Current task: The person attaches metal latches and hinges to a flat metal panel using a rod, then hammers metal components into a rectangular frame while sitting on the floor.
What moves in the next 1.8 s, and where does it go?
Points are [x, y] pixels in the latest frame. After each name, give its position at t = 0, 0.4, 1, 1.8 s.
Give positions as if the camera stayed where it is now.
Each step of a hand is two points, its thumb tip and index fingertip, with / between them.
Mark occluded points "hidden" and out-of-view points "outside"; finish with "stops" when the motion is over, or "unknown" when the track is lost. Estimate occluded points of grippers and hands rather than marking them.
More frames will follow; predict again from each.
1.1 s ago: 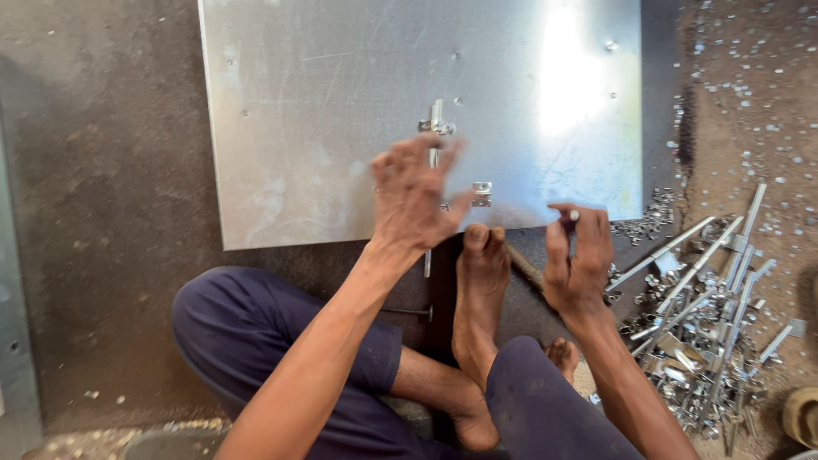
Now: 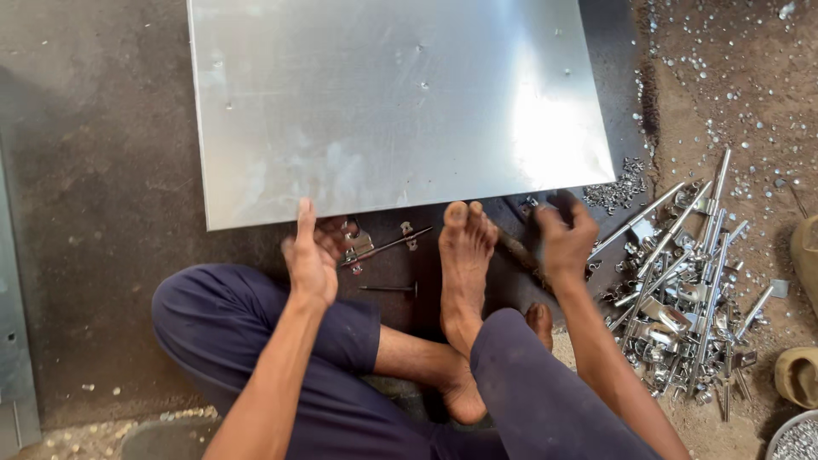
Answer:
large flat metal panel: [396, 96] [413, 80] [425, 101] [410, 122]
wooden-handled hammer: [518, 253] [518, 253] [518, 253] [544, 279]
dark flat-headed metal spike: [390, 289] [390, 289] [390, 289] [381, 199]
left hand: [317, 207]/[339, 232] [320, 162]/[340, 184] [339, 223]/[359, 232] [398, 212]/[401, 201]
right hand: [542, 208]/[550, 199] [594, 146]/[599, 153] [575, 196]/[578, 200] [566, 322]/[568, 310]

